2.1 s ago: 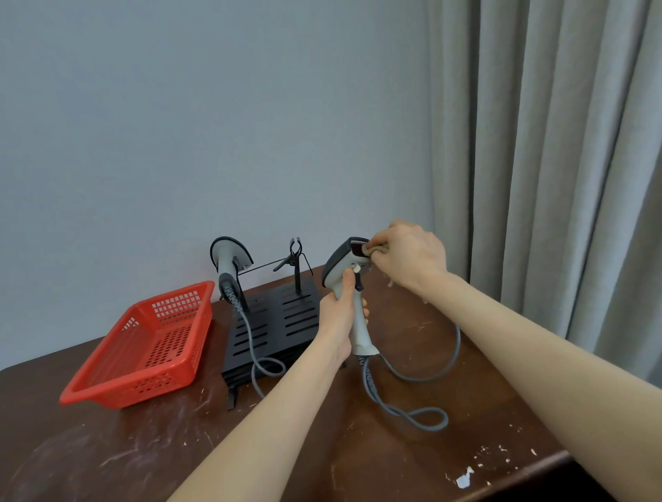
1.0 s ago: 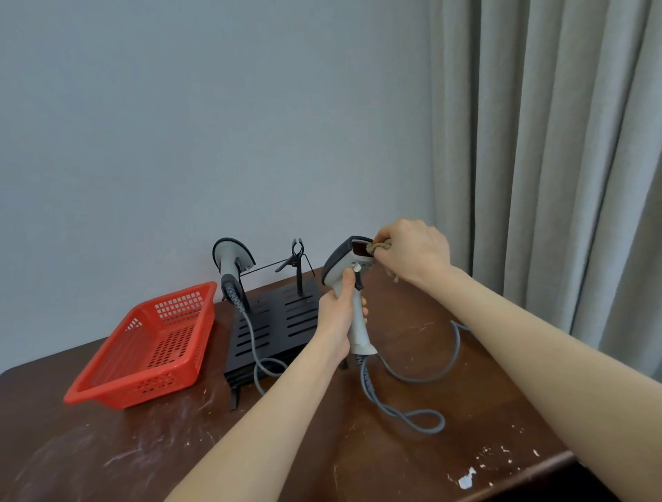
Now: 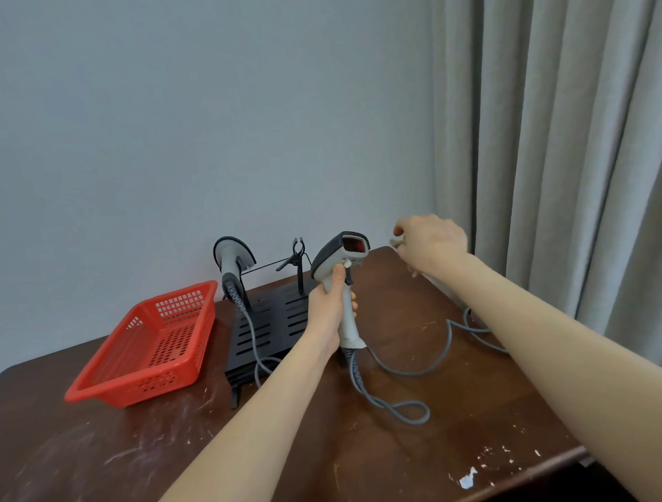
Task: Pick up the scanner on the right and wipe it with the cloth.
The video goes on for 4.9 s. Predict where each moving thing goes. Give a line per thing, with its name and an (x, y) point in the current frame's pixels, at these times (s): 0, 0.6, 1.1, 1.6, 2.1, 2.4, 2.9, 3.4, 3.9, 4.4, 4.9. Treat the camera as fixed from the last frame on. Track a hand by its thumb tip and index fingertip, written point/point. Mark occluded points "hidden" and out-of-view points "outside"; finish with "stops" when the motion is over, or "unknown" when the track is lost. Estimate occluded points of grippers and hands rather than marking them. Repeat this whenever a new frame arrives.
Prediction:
beige fringed cloth: (398, 243) (376, 250) (374, 263) (386, 265) (383, 267) (403, 263) (381, 272) (373, 274) (401, 286) (380, 269) (385, 275)
right hand: (401, 240)/(395, 233) (374, 243)/(360, 241) (364, 239)/(350, 236) (374, 240)/(368, 240) (364, 247)/(352, 247) (390, 232)/(388, 232) (365, 239)/(365, 240) (353, 239)/(351, 239) (382, 238)/(380, 239) (368, 238)/(367, 237) (362, 243)/(357, 244)

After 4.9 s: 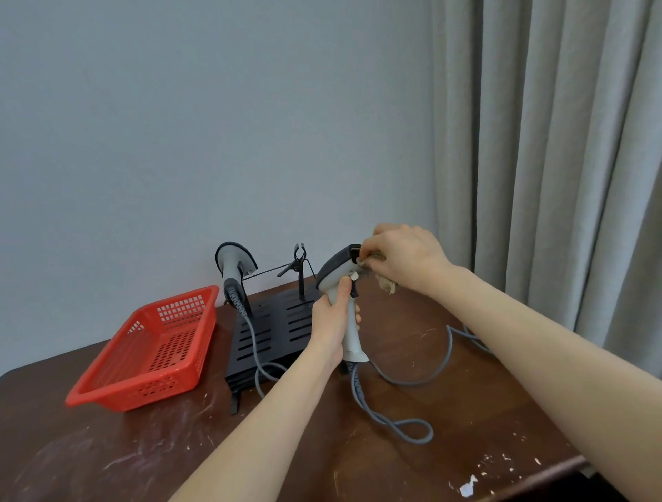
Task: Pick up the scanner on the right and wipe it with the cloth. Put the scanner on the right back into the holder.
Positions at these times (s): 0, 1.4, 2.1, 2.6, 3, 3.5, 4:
gray barcode scanner: (343, 284) (335, 288) (335, 289) (326, 285) (310, 280) (308, 273) (299, 221)
beige fringed cloth: (386, 282) (395, 279) (378, 293) (393, 300) (383, 330) (369, 347) (369, 347)
left hand: (347, 274)/(357, 299) (336, 279)/(351, 303) (336, 279)/(353, 303) (326, 276)/(340, 302) (312, 270)/(318, 287) (310, 276)/(310, 276) (307, 222)/(308, 223)
right hand: (363, 250)/(358, 251) (385, 244)/(383, 245) (344, 256)/(338, 257) (368, 257)/(361, 256) (374, 293)/(376, 294) (341, 268)/(346, 277) (290, 241)/(306, 255)

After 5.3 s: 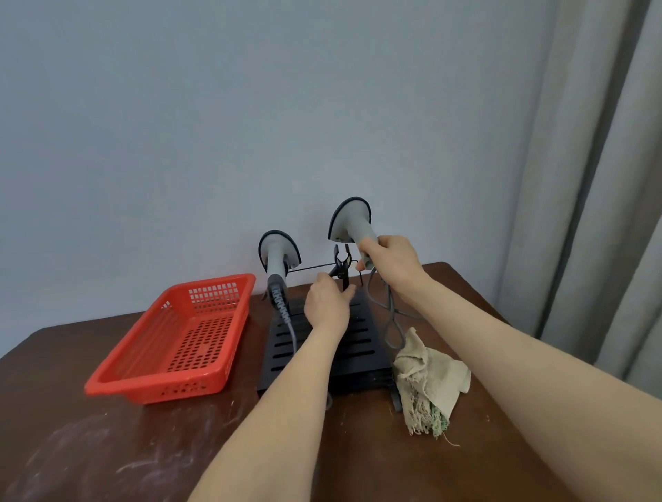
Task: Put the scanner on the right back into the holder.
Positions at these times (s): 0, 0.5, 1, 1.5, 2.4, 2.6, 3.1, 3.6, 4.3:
gray barcode scanner: (358, 229) (344, 238) (345, 238) (346, 249) (352, 248) stops
left hand: (350, 284)/(330, 287) (349, 286)/(332, 290) (348, 285)/(335, 290) (344, 285)/(338, 290) (339, 287)/(333, 286) (338, 285)/(329, 284) (321, 290)/(321, 276) (334, 280)/(332, 266) (327, 267)/(328, 253)
right hand: (363, 246)/(364, 262) (349, 257)/(349, 267) (346, 257)/(349, 235) (346, 269)/(356, 268) (344, 279)/(358, 248) (344, 279)/(359, 252) (347, 277)/(363, 263) (350, 277)/(367, 262) (351, 273)/(366, 240)

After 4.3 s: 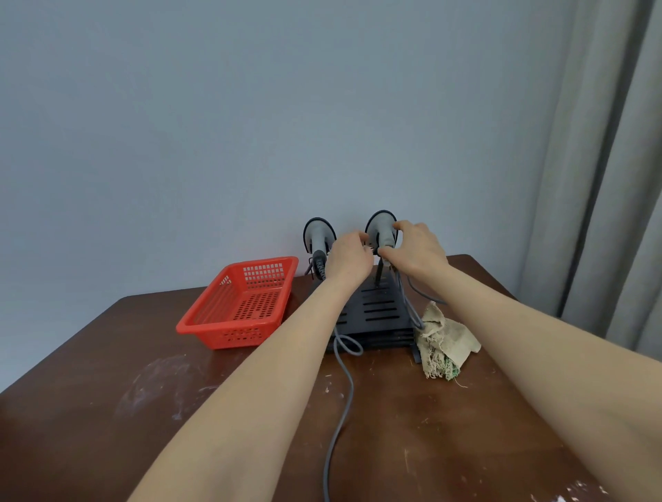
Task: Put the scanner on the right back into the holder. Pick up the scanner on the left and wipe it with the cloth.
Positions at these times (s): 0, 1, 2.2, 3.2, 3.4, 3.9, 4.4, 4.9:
gray barcode scanner with dark base: (319, 239) (318, 239) (315, 220) (331, 249) (343, 256) (362, 257) (363, 260) (364, 279)
left hand: (362, 243)/(363, 234) (322, 278)/(301, 265) (325, 272)/(311, 275) (295, 234)/(305, 252) (305, 240)/(315, 257) (322, 239)/(332, 250) (306, 235)/(321, 249) (255, 245)/(292, 258)
right hand: (382, 248)/(395, 224) (305, 244)/(324, 249) (308, 231)/(315, 226) (346, 266)/(339, 266) (339, 260)/(335, 278) (350, 252)/(338, 278) (343, 254)/(339, 273) (343, 278)/(347, 292)

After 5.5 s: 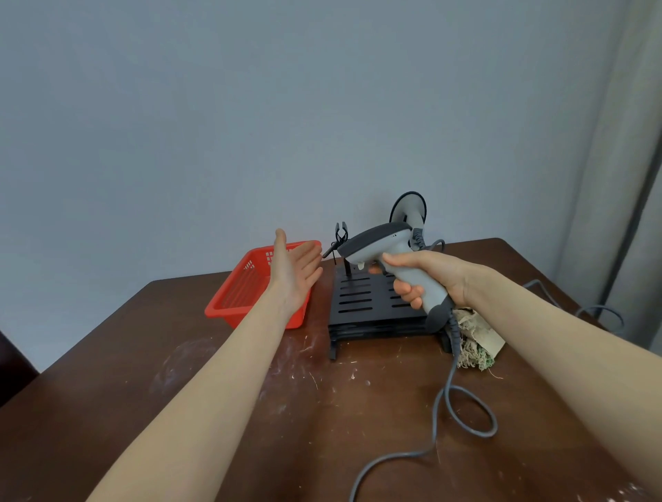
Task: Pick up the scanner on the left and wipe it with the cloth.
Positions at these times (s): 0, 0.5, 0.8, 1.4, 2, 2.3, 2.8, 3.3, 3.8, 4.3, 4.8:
gray barcode scanner with dark base: (399, 264) (398, 265) (398, 265) (387, 264) (383, 265) (383, 265) (386, 262) (436, 232) (486, 229) (464, 231) (477, 236)
beige fringed cloth: (478, 338) (478, 338) (478, 338) (478, 338) (478, 338) (478, 338) (478, 338) (478, 338) (478, 338) (480, 338) (501, 351)
left hand: (283, 228)/(318, 243) (282, 229)/(315, 244) (283, 228)/(317, 244) (280, 227)/(329, 246) (280, 228)/(329, 246) (281, 227)/(331, 245) (282, 220)/(332, 240) (359, 211)/(392, 243) (504, 251)/(504, 261) (475, 249)/(478, 259) (487, 252)/(489, 261)
right hand: (380, 258)/(371, 275) (379, 262)/(383, 276) (378, 259)/(372, 276) (366, 261)/(358, 279) (359, 267)/(362, 282) (359, 265)/(358, 281) (362, 262)/(364, 278) (418, 222)/(411, 234) (485, 220)/(465, 237) (457, 306)/(485, 322) (500, 320)/(509, 298)

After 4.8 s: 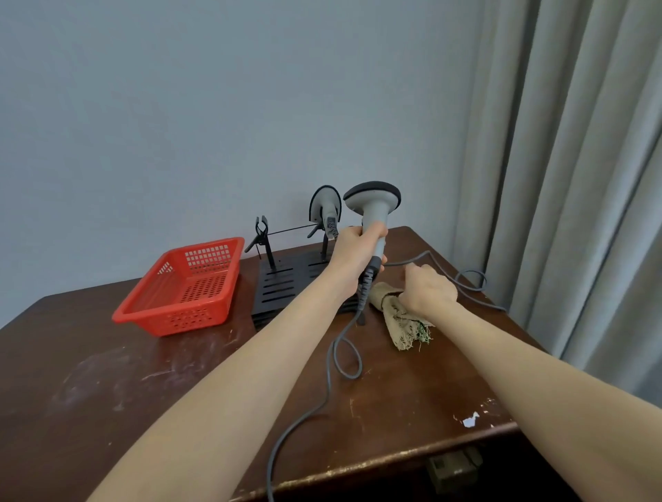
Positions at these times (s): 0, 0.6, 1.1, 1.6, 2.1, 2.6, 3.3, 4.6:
gray barcode scanner with dark base: (373, 218) (363, 219) (386, 206) (375, 208) (379, 217) (380, 217) (375, 213) (373, 200)
beige fringed cloth: (401, 316) (408, 305) (409, 221) (402, 223) (398, 226) (399, 232) (393, 232) (392, 239)
left hand: (383, 232)/(384, 239) (383, 240)/(376, 240) (398, 220)/(399, 230) (356, 204)/(389, 225) (362, 212)/(392, 232) (358, 203)/(397, 233) (356, 196)/(392, 225) (360, 207)/(379, 216)
right hand: (401, 291)/(409, 272) (381, 269)/(393, 269) (408, 212)/(395, 191) (402, 210)/(386, 197) (394, 212)/(380, 199) (384, 213)/(367, 204) (387, 214)/(364, 202) (381, 216)/(365, 205)

